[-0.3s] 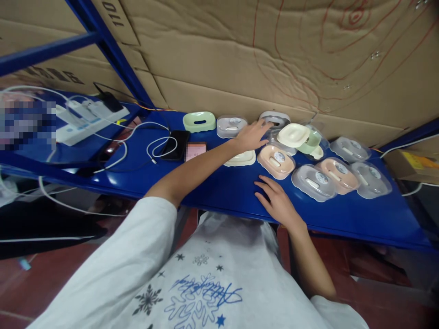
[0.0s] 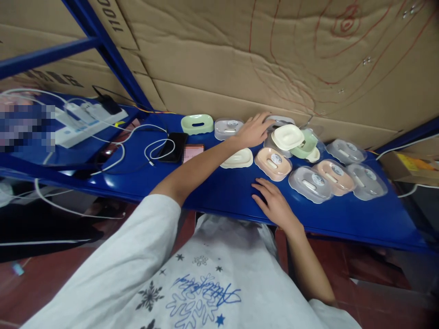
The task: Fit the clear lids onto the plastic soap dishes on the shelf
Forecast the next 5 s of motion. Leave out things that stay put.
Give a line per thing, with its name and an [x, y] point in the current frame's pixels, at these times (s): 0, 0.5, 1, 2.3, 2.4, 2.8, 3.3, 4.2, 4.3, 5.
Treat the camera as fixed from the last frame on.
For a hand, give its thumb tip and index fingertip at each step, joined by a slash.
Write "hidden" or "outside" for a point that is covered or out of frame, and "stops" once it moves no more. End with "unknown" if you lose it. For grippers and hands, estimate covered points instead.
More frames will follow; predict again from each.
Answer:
grey slotted soap dish: [280, 122] [283, 123] [278, 124] [238, 182] [236, 181] [237, 180] [243, 180] [245, 179] stops
clear lid with sticker: [276, 144] [276, 144] [276, 144] [276, 144] [276, 144] [282, 142] [281, 141] [246, 176] [248, 177] [249, 178]
left hand: [264, 133]/[274, 124] [267, 132]/[275, 125] [262, 132]/[265, 123] [229, 197]/[239, 192] [229, 191]/[236, 186] [276, 145]/[276, 139] [279, 149]/[280, 135] [247, 189]/[254, 164] [246, 193]/[254, 170] [250, 196]/[256, 173]
right hand: [254, 196]/[249, 185] [254, 196]/[249, 185] [254, 197]/[250, 186] [253, 198]/[247, 187] [253, 198]/[247, 187] [253, 197]/[247, 187] [254, 197]/[248, 186] [255, 196]/[261, 175] [255, 196]/[266, 173] [256, 196]/[261, 172]

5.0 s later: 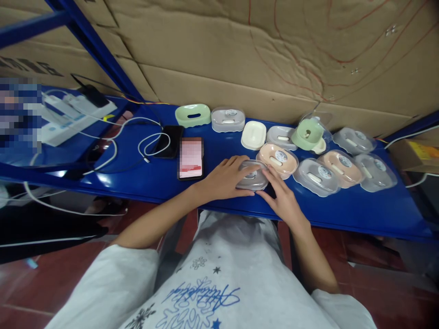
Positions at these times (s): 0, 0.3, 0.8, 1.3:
left hand: [253, 192]/[258, 167] [254, 191]/[258, 167] [254, 192]/[259, 169] [217, 178]/[212, 150]

